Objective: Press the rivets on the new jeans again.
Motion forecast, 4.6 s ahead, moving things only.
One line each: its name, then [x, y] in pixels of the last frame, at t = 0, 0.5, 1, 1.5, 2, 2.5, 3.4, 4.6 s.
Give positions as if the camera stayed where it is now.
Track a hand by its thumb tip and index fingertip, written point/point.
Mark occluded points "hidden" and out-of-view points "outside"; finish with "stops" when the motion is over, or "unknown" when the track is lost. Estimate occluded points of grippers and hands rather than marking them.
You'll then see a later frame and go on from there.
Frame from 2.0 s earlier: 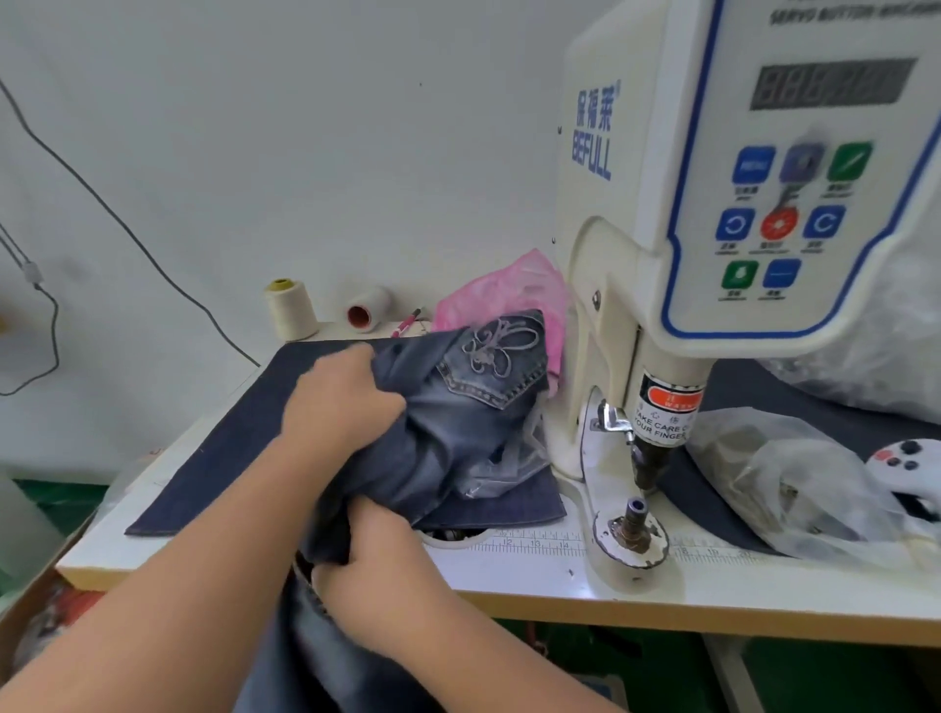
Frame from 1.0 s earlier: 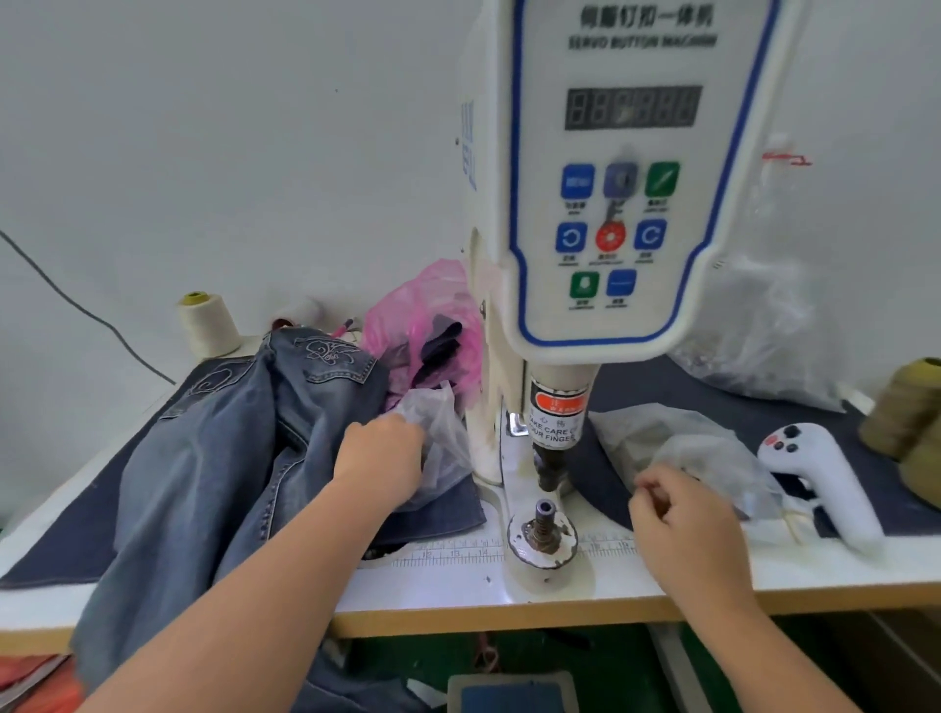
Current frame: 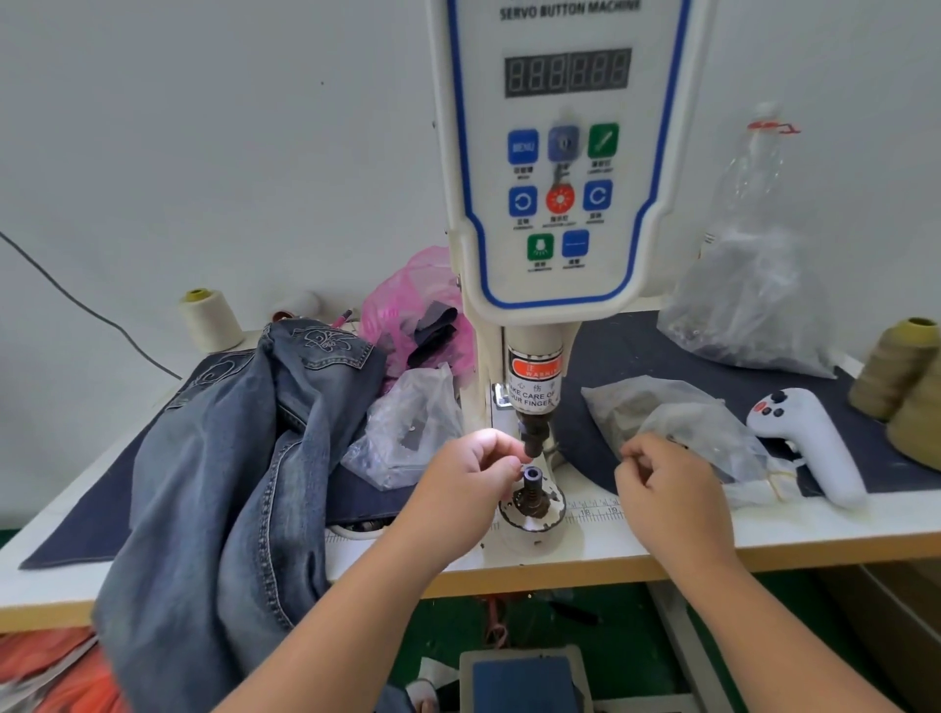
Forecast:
left hand: [514, 457]/[530, 466] [523, 454]/[547, 466] [524, 459]/[553, 459] [522, 471]/[550, 462] [440, 416]/[455, 408] [413, 441]/[409, 433] stops
right hand: [629, 459]/[617, 460] [629, 458]/[618, 461] [629, 459]/[618, 462] [630, 459]/[619, 464] [667, 448]/[655, 443] [672, 453]/[658, 462] [694, 449]/[687, 465] [539, 452]/[554, 429]

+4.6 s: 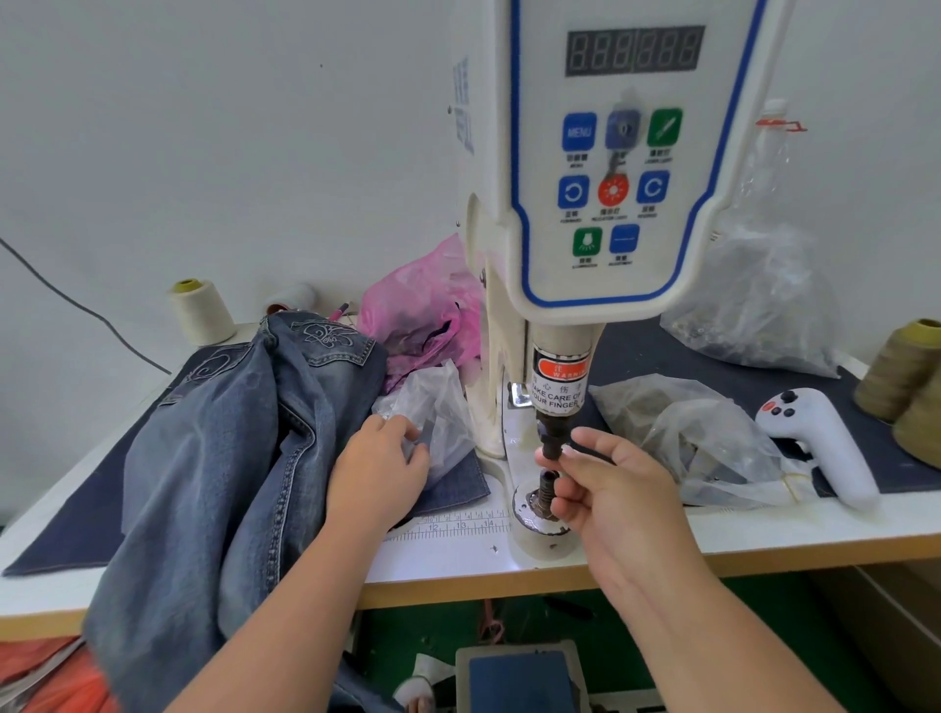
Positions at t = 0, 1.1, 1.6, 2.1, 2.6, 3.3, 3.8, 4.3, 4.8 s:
blue jeans with butterfly pockets: [228, 485] [228, 485] [228, 485] [291, 467] [267, 484] [391, 618] [541, 615] [581, 646] [565, 682]
left hand: [415, 437]/[414, 429] [416, 437]/[414, 428] [419, 418]/[416, 406] [322, 357]/[272, 350] [260, 353]/[236, 356] [319, 630]/[276, 540] unknown
right hand: [553, 452]/[568, 428] [577, 497]/[563, 436] [591, 503]/[569, 448] [600, 530]/[592, 509] [607, 544]/[597, 526] [464, 535]/[471, 417] [620, 596]/[570, 512] [653, 658]/[707, 627] [625, 637]/[629, 547]

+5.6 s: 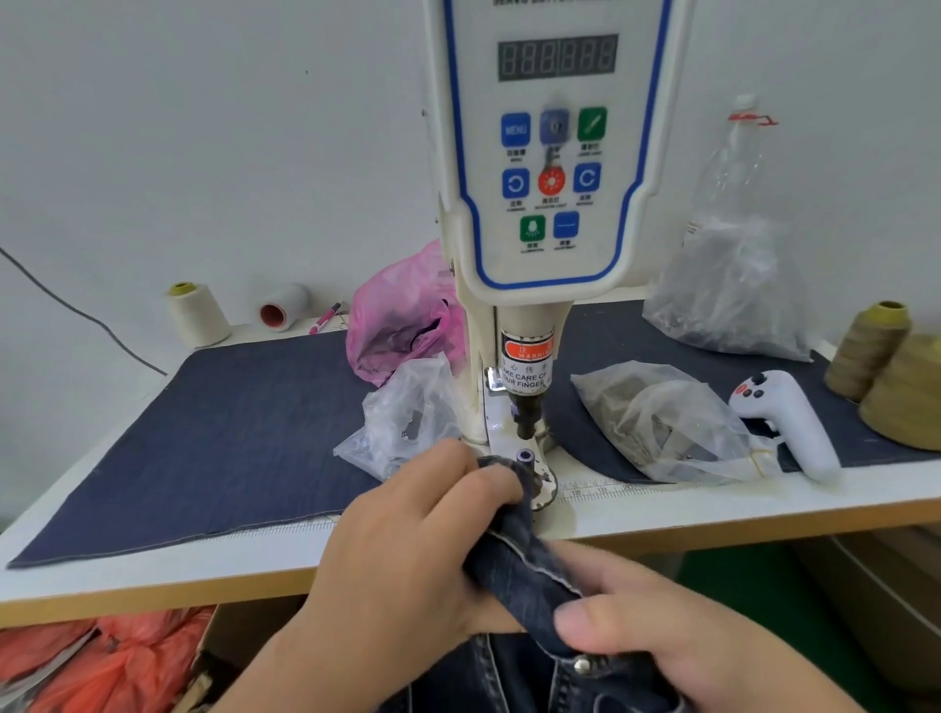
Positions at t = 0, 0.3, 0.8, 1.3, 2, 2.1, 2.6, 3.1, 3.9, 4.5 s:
blue jeans with butterfly pockets: [529, 654] [517, 648] [520, 661] [518, 578] [517, 545] [520, 539] [516, 544] [523, 554] [527, 570] [533, 572]
left hand: [581, 580]/[519, 489] [520, 586]/[491, 527] [536, 616]/[555, 574] [508, 472]/[524, 480] [499, 419]/[501, 426] [511, 410]/[508, 416] [506, 457]/[504, 421] [515, 449]/[507, 428] [519, 452]/[499, 424] [522, 452]/[500, 424]
right hand: [521, 619]/[450, 552] [589, 683]/[540, 573] [609, 615]/[572, 527] [585, 505]/[561, 436] [554, 458]/[542, 406] [560, 445]/[550, 396] [566, 437]/[561, 394] [578, 436]/[535, 401] [583, 435]/[551, 396] [584, 441]/[557, 402]

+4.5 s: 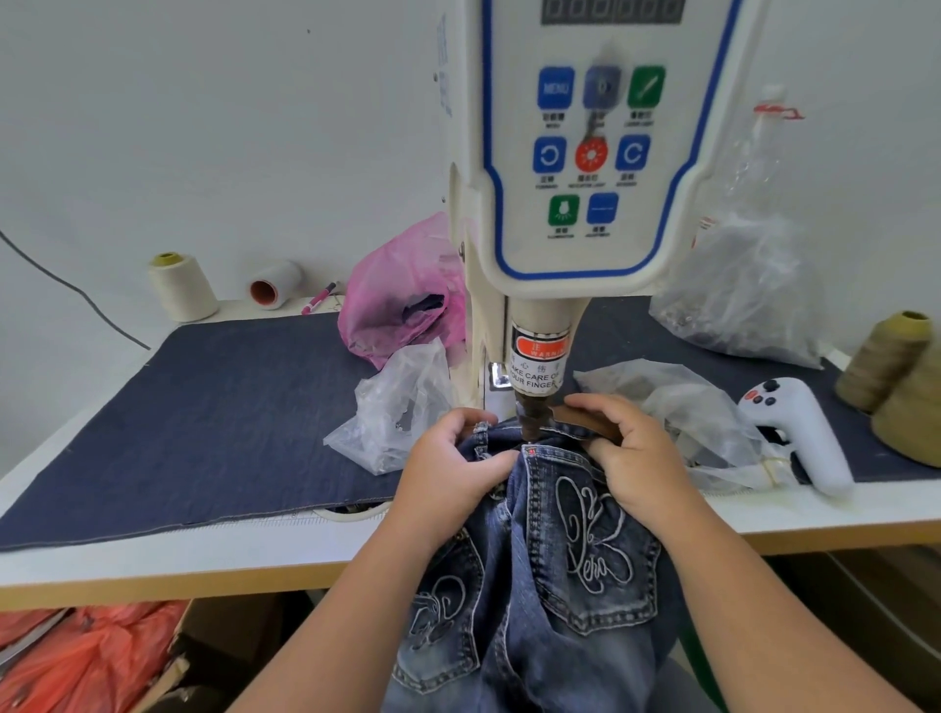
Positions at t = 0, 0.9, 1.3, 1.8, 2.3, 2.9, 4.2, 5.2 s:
blue jeans with butterfly pockets: [529, 581] [527, 577] [527, 578] [528, 577] [525, 578] [525, 581] [505, 594] [465, 591]
left hand: [522, 451]/[500, 421] [524, 453]/[501, 420] [525, 454]/[502, 422] [512, 448]/[503, 422] [464, 425]/[502, 424] [457, 428]/[499, 418] [507, 470]/[505, 471] [470, 494]/[469, 445]
right hand: [586, 442]/[561, 400] [582, 442]/[563, 402] [585, 442]/[565, 403] [586, 443]/[566, 402] [586, 442]/[566, 402] [585, 443]/[565, 402] [563, 480]/[562, 430] [461, 661]/[477, 544]

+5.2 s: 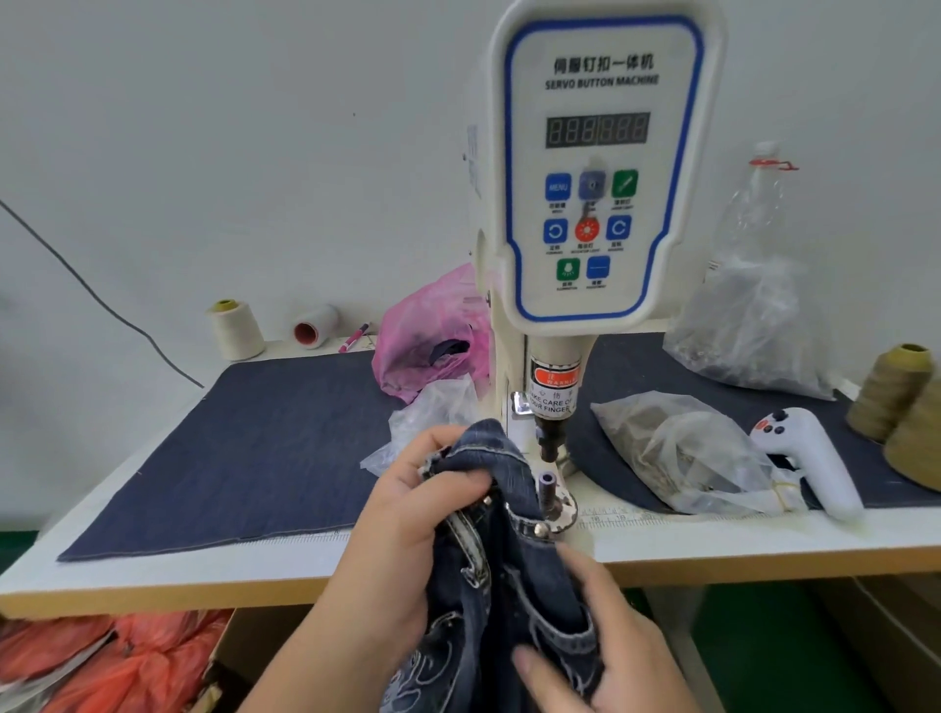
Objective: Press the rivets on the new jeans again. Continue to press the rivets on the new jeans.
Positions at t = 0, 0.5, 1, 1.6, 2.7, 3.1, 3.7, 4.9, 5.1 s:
blue jeans with butterfly pockets: [493, 595] [346, 535] [216, 395] [324, 486] [326, 461] stops
left hand: [498, 495]/[496, 458] [373, 595]/[391, 550] [206, 238]/[198, 250] [410, 403]/[366, 366] [421, 442]/[417, 434] [418, 439]/[422, 432] [437, 453]/[435, 448] [430, 446]/[432, 449] [454, 422]/[458, 428]
right hand: [490, 648]/[503, 544] [372, 475]/[357, 433] [316, 627]/[326, 513] [408, 645]/[403, 621] [696, 489]/[684, 481] [697, 485]/[681, 475] stops

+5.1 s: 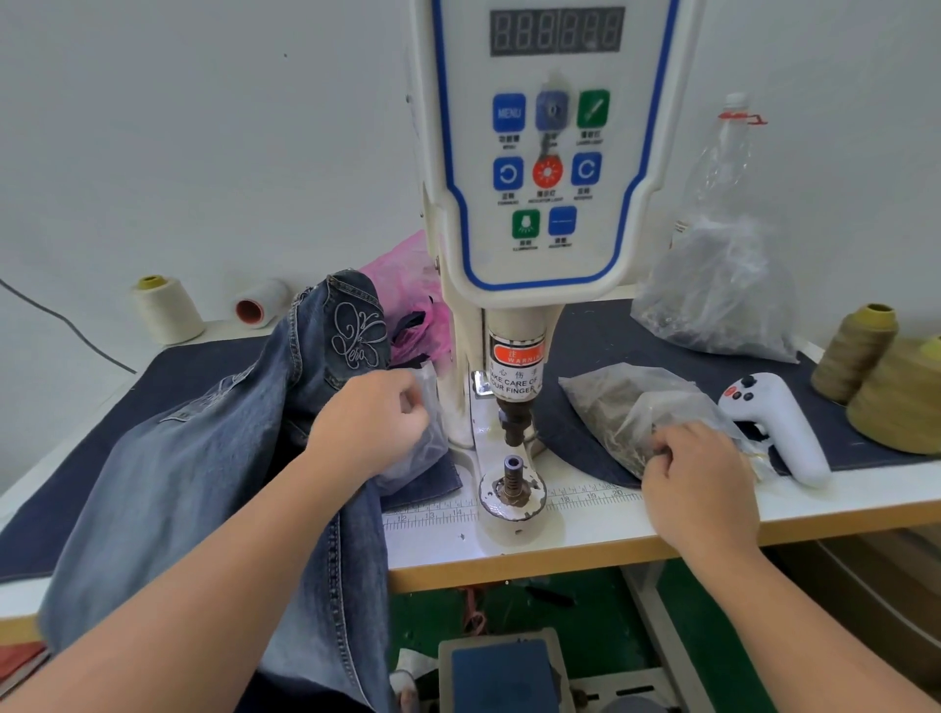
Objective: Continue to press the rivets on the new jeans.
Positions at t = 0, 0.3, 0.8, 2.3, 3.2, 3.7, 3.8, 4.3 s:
left hand: [413, 403]/[417, 410] [501, 454]/[501, 463] [510, 450]/[506, 464] [429, 445]/[429, 453] stops
right hand: [667, 451]/[651, 445] [669, 453]/[651, 451] [669, 453]/[652, 453] [670, 448]/[680, 469] [516, 446]/[514, 455] [527, 444]/[511, 454] [533, 442]/[508, 452] [536, 444]/[509, 453]

